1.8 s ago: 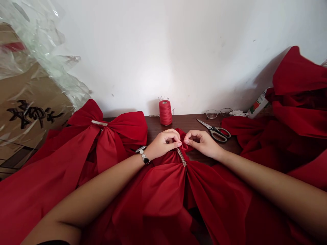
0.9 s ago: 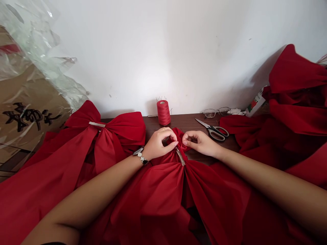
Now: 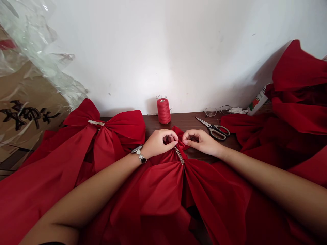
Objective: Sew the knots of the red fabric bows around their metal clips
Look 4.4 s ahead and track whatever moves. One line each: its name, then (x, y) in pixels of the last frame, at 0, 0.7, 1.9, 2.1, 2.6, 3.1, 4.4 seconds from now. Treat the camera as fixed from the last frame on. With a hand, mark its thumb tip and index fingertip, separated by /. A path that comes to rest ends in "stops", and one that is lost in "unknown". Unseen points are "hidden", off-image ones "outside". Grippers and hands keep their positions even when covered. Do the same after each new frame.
left hand: (178, 142)/(177, 143) (181, 139)/(179, 143) (183, 142)/(179, 141) (183, 141)/(178, 134) (181, 139)/(181, 131) (181, 141)/(178, 129) (182, 142)/(183, 134)

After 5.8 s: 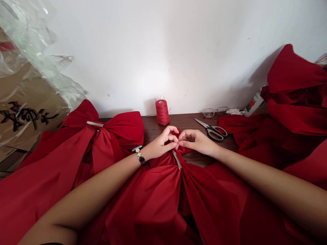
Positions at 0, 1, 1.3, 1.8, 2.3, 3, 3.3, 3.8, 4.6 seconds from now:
left hand: (179, 144)/(178, 136) (176, 144)/(178, 137) (177, 146)/(179, 138) (173, 148)/(179, 138) (173, 148)/(179, 140) (176, 148)/(179, 137) (176, 147)/(179, 138) (175, 147)/(178, 137) (171, 144)/(174, 140)
right hand: (178, 144)/(180, 143) (178, 146)/(179, 144) (178, 147)/(179, 144) (178, 146)/(179, 145) (178, 146)/(179, 144) (178, 146)/(179, 144) (178, 146)/(179, 145) (177, 146)/(178, 146) (185, 145)/(185, 147)

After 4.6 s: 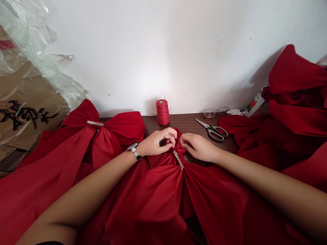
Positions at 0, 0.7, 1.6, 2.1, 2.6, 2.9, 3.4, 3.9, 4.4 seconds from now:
black-handled scissors: (212, 129) (212, 129) (212, 129) (212, 129) (210, 128) (208, 127) (202, 147) (199, 146) (192, 148)
left hand: (172, 144)/(175, 140) (174, 149)/(177, 152) (180, 149)/(179, 147) (182, 146)/(177, 151) (178, 142)/(172, 147) stops
right hand: (185, 146)/(185, 147) (185, 142)/(185, 144) (179, 142)/(183, 143) (200, 138)/(202, 137) (214, 139)/(221, 136) (211, 132)/(216, 132) (209, 155)/(212, 146) (205, 155)/(209, 148) (195, 156)/(201, 150)

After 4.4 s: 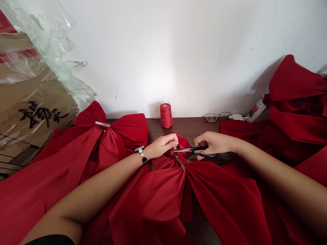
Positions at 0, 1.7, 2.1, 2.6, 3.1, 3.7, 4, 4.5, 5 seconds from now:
red fabric bow with metal clip: (183, 183) (183, 185) (190, 197) (190, 197) (190, 191) (182, 175) stops
black-handled scissors: (194, 150) (215, 131) (208, 132) stops
red thread spool: (166, 115) (166, 115) (166, 115) (156, 115) stops
right hand: (197, 159)/(203, 153) (190, 139)/(185, 135) (181, 136)/(172, 132) (170, 122)/(162, 123) (188, 116)/(174, 118) (199, 135)/(185, 132) (195, 149)/(187, 150) (216, 177)/(208, 187) (199, 157)/(195, 162)

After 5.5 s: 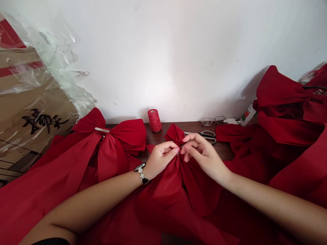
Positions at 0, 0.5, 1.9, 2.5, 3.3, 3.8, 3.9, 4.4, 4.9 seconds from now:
left hand: (180, 149)/(179, 154) (180, 151)/(180, 156) (180, 161)/(177, 164) (175, 152)/(177, 152) (179, 154)/(180, 156) (182, 149)/(173, 147) (182, 149)/(172, 145) (178, 148)/(172, 146) (178, 148)/(170, 145)
right hand: (185, 146)/(185, 144) (183, 148)/(184, 152) (176, 150)/(180, 154) (180, 145)/(181, 150) (180, 146)/(184, 151) (182, 150)/(183, 153) (182, 151)/(182, 153) (183, 155)/(178, 153) (184, 148)/(180, 150)

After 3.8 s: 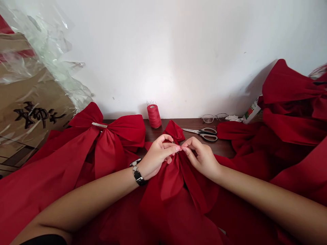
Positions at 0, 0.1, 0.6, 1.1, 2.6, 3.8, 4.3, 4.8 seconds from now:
left hand: (183, 146)/(174, 144) (182, 146)/(173, 142) (178, 145)/(172, 143) (179, 145)/(171, 142) (177, 156)/(181, 156) (182, 149)/(175, 144) (181, 147)/(174, 147) (180, 146)/(174, 146)

